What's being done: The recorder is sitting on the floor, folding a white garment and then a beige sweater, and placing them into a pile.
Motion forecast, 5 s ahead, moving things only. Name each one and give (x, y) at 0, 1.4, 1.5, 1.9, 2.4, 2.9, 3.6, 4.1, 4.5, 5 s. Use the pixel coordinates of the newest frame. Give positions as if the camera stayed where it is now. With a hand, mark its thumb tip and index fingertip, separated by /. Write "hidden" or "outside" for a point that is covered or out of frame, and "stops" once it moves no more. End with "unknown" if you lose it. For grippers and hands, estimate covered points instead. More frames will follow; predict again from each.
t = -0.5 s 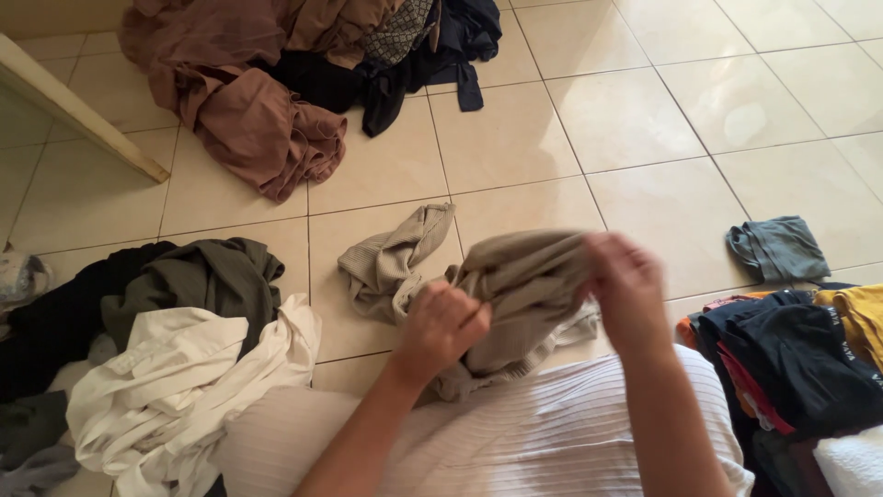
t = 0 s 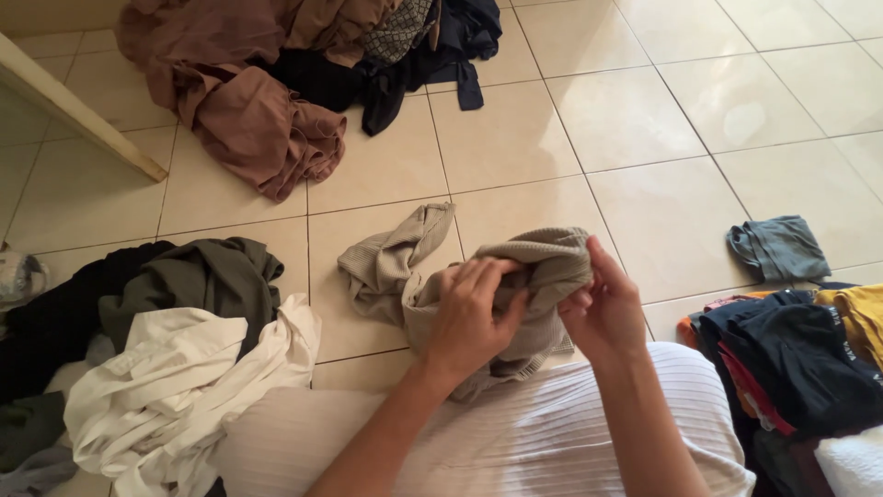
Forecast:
beige ribbed sweater: (508, 304) (496, 319) (493, 319) (486, 322) (480, 303) (500, 302) (491, 324) (485, 317) (491, 321) (485, 326)
left hand: (516, 289)/(517, 281) (504, 309)/(495, 282) (493, 290)/(489, 281) (492, 273)/(488, 279) (447, 247)/(456, 252) (521, 290)/(501, 271) (502, 296)/(492, 289) (465, 297)/(454, 296) (495, 294)/(496, 283) (493, 271)/(485, 291)
right hand: (601, 243)/(591, 259) (558, 271)/(547, 282) (569, 273)/(553, 277) (516, 300)/(509, 291) (529, 278)/(524, 270) (575, 237)/(559, 238) (536, 279)/(532, 267) (574, 268)/(566, 257) (550, 288)/(544, 280) (529, 302)/(515, 292)

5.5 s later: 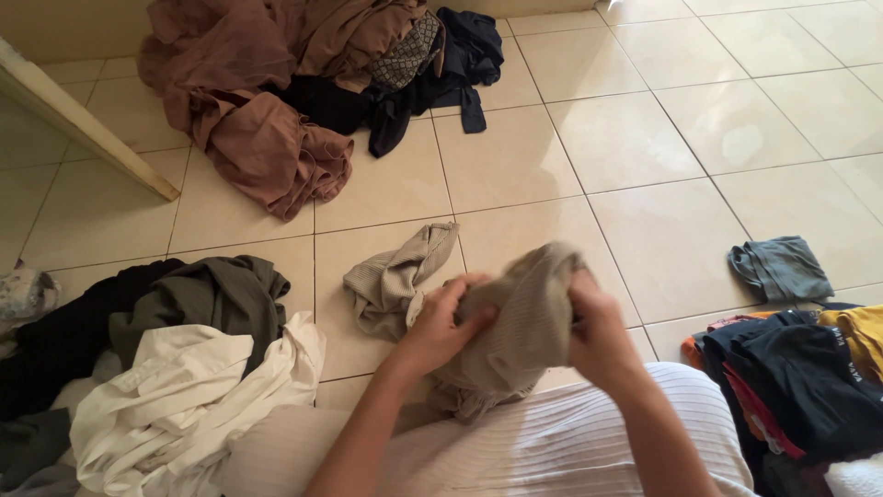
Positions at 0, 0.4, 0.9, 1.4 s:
beige ribbed sweater: (499, 338) (488, 310) (485, 332) (476, 324)
left hand: (495, 302)/(486, 285) (443, 286)/(435, 274) (481, 282)/(479, 286) (448, 275)/(451, 279)
right hand: (538, 324)/(533, 297) (680, 241)/(668, 235) (544, 306)/(536, 277) (521, 306)/(539, 273)

